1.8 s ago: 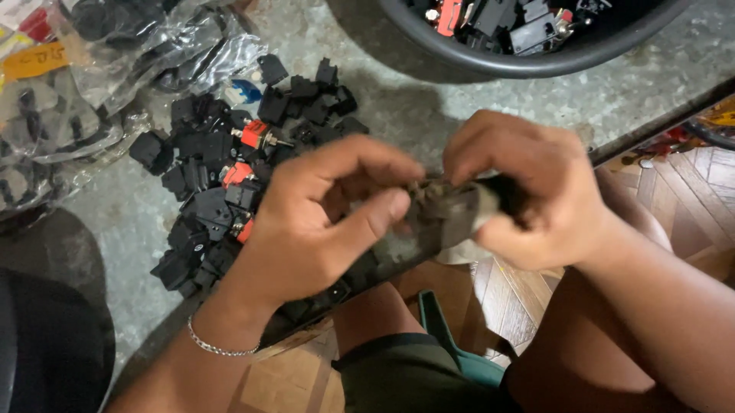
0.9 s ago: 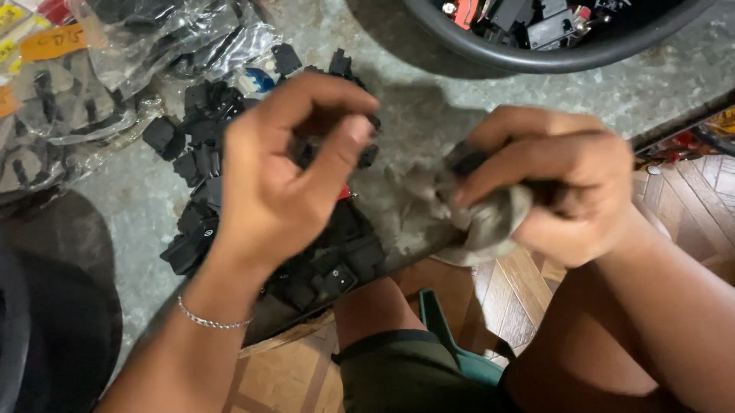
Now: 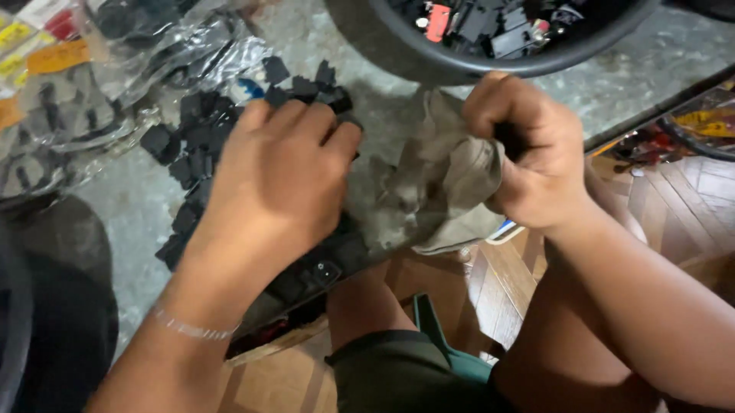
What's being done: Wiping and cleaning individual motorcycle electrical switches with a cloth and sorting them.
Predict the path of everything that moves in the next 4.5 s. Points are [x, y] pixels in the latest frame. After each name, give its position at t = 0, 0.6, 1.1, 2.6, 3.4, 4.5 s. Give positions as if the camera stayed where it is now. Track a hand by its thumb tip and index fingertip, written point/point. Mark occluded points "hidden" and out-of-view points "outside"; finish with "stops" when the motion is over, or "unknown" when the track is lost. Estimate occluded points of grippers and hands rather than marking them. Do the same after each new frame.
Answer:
grey-beige cleaning cloth: [450, 181] [468, 167] [431, 223] [427, 218] [428, 215] [432, 215]
small black switch: hidden [400, 165] [418, 197] [417, 192] [414, 184] [424, 169]
left hand: [328, 166]/[343, 138] [384, 188]/[403, 144] [407, 205]/[395, 189] [396, 210]/[402, 147] [397, 215]/[406, 150] [399, 204]/[402, 138]
right hand: [463, 144]/[483, 144] [477, 133]/[468, 95] [414, 199]/[420, 184] [414, 209]/[416, 177] [415, 206]/[408, 174] [432, 182]/[417, 150]

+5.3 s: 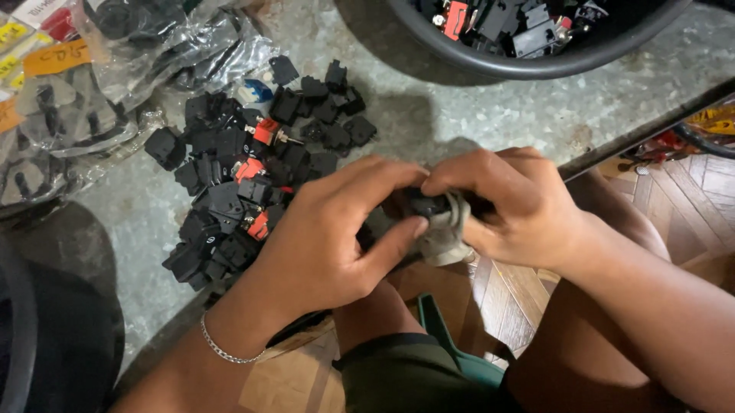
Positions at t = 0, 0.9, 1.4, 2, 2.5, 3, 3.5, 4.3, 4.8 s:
grey-beige cleaning cloth: [446, 233] [446, 215] [474, 213] [527, 129] [522, 155] [525, 147] [435, 173] [433, 216] [439, 209]
small black switch: [427, 203] [419, 185] [468, 197] hidden hidden hidden hidden hidden hidden
black switch with white symbol: hidden hidden hidden hidden hidden [361, 150] [400, 188] hidden hidden
left hand: [417, 228]/[423, 179] [417, 211]/[421, 175] [401, 201]/[400, 142] [311, 122]/[318, 108] [321, 155]/[331, 116] [358, 174]/[372, 120] [410, 209]/[408, 167] [423, 205]/[433, 197] [419, 207]/[437, 188]
right hand: [425, 213]/[439, 184] [441, 201]/[446, 169] [484, 216]/[484, 180] [576, 67]/[581, 15] [557, 87]/[569, 105] [541, 118]/[513, 103] [429, 187]/[427, 139] [438, 226]/[455, 224] [438, 218]/[461, 213]

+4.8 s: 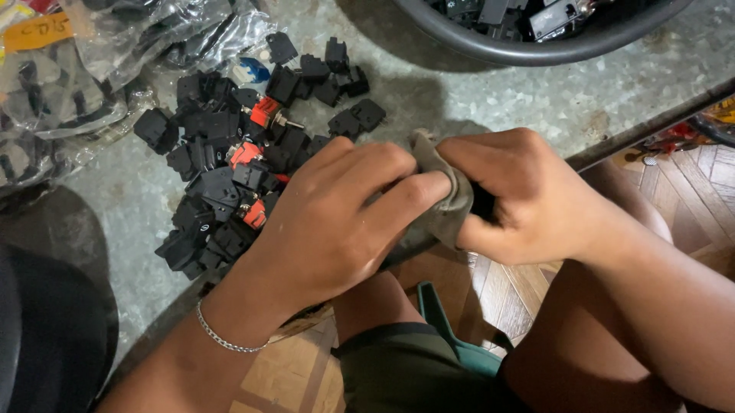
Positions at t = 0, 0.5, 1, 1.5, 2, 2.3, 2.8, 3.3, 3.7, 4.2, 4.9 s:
grey-beige cleaning cloth: [446, 201] [449, 204] [456, 204] [447, 190] [459, 196] [464, 199] [490, 148] [457, 208] [455, 219] [538, 165] [476, 188]
black switch with white symbol: hidden hidden hidden hidden [435, 198] [435, 199] [419, 178] [404, 156] [409, 168] hidden hidden
left hand: [425, 199]/[445, 178] [425, 201]/[448, 176] [437, 199]/[453, 185] [424, 190]/[447, 181] [427, 190]/[444, 168] [426, 190]/[446, 167] [425, 188]/[420, 153] [407, 175]/[402, 130] [410, 187]/[414, 145] [328, 108]/[340, 101] [351, 158]/[368, 125]
right hand: [444, 211]/[468, 206] [439, 210]/[461, 209] [433, 203]/[464, 211] [440, 196]/[452, 193] [439, 182]/[467, 203] [435, 187]/[485, 208] [473, 154]/[493, 145] [466, 185]/[501, 160] [441, 214]/[428, 190] [536, 142]/[575, 31] [486, 181]/[466, 150]

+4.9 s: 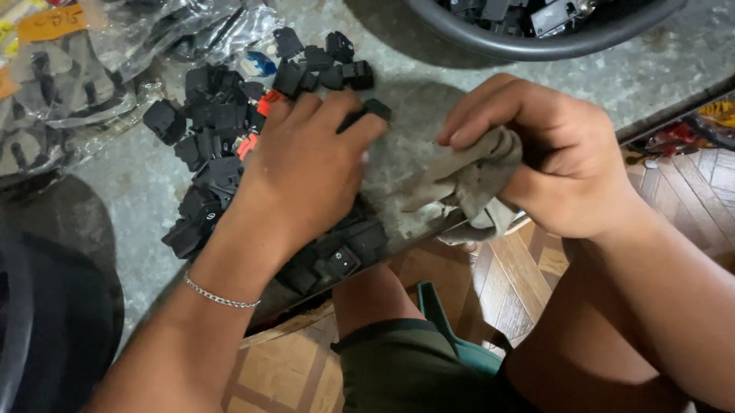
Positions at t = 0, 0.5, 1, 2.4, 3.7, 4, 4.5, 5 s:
grey-beige cleaning cloth: [477, 184] [472, 179] [471, 181] [470, 173] [447, 207] [439, 212] [443, 202] [439, 222]
black rocker switch: [374, 111] [390, 121] [395, 135] [385, 138] [424, 180] [425, 179] [425, 178] [423, 196]
left hand: [354, 156]/[371, 124] [369, 178]/[413, 121] [349, 178]/[389, 137] [373, 161]/[390, 126] [430, 213]/[430, 149] [425, 204]/[430, 160] [419, 206]/[430, 149] [413, 218]/[432, 186]
right hand: [486, 177]/[466, 146] [492, 171]/[466, 141] [501, 176]/[462, 142] [483, 147]/[482, 121] [441, 187]/[445, 167] [431, 193]/[449, 185] [441, 192]/[440, 167] [444, 205]/[456, 200]

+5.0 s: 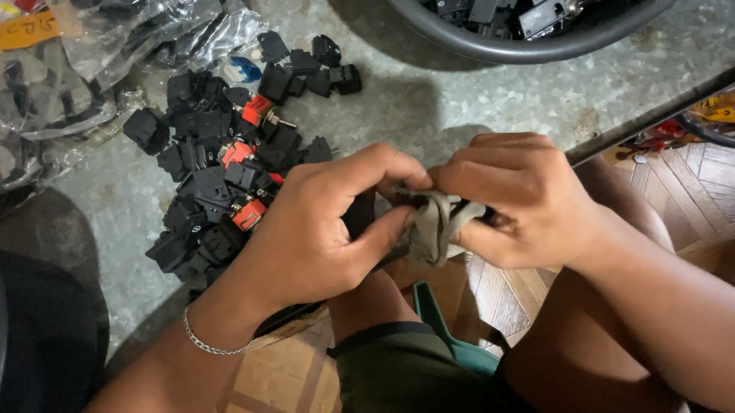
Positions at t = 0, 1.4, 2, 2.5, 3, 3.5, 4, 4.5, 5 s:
grey-beige cleaning cloth: [430, 226] [445, 209] [441, 212] [447, 210] [450, 215] [453, 202] [466, 193] [459, 211] [500, 170]
black rocker switch: [413, 200] [423, 188] [421, 191] [422, 192] [419, 194] [415, 184] [408, 163] [412, 169] [480, 38]
left hand: [403, 223]/[421, 190] [415, 209]/[408, 183] [418, 210]/[415, 184] [416, 215]/[415, 186] [415, 212]/[412, 186] [402, 213]/[413, 177] [397, 193]/[397, 154] [401, 199]/[402, 158] [398, 197]/[405, 159]
right hand: [434, 209]/[447, 204] [429, 205]/[446, 194] [425, 200]/[455, 205] [429, 201]/[447, 196] [435, 195]/[448, 196] [445, 187]/[464, 189] [466, 191]/[456, 139] [459, 200]/[440, 186] [506, 158]/[511, 55]

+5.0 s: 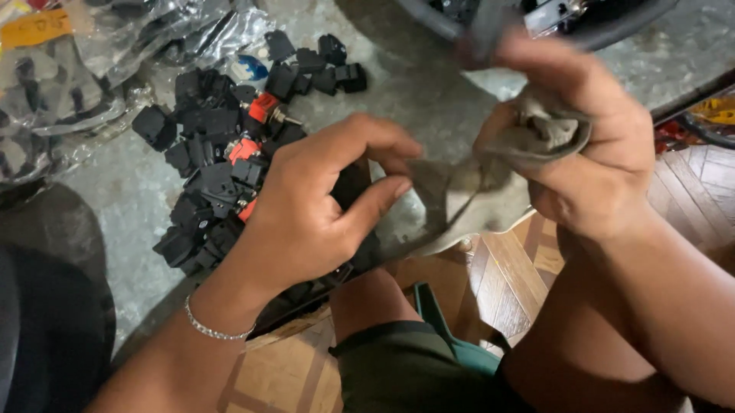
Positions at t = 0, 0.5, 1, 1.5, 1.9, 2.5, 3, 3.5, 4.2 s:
grey-beige cleaning cloth: [505, 166] [479, 183] [481, 174] [488, 173] [440, 211] [444, 211] [454, 206] [455, 198] [458, 196]
black switch with metal pins: hidden hidden [413, 181] [413, 186] [409, 187] [421, 193] [417, 192] [421, 178] [417, 214]
left hand: [403, 192]/[412, 154] [389, 196]/[415, 107] [435, 224]/[411, 119] [437, 218]/[422, 172] [432, 218]/[393, 185] [411, 196]/[429, 179] [401, 213]/[438, 173] [399, 199]/[414, 181] [390, 227]/[428, 206]
right hand: [512, 155]/[518, 51] [483, 165]/[477, 129] [461, 179]/[493, 115] [462, 185]/[495, 146] [428, 216]/[419, 148] [431, 205]/[421, 142] [454, 183]/[432, 137] [444, 182]/[456, 101] [453, 170]/[464, 114]

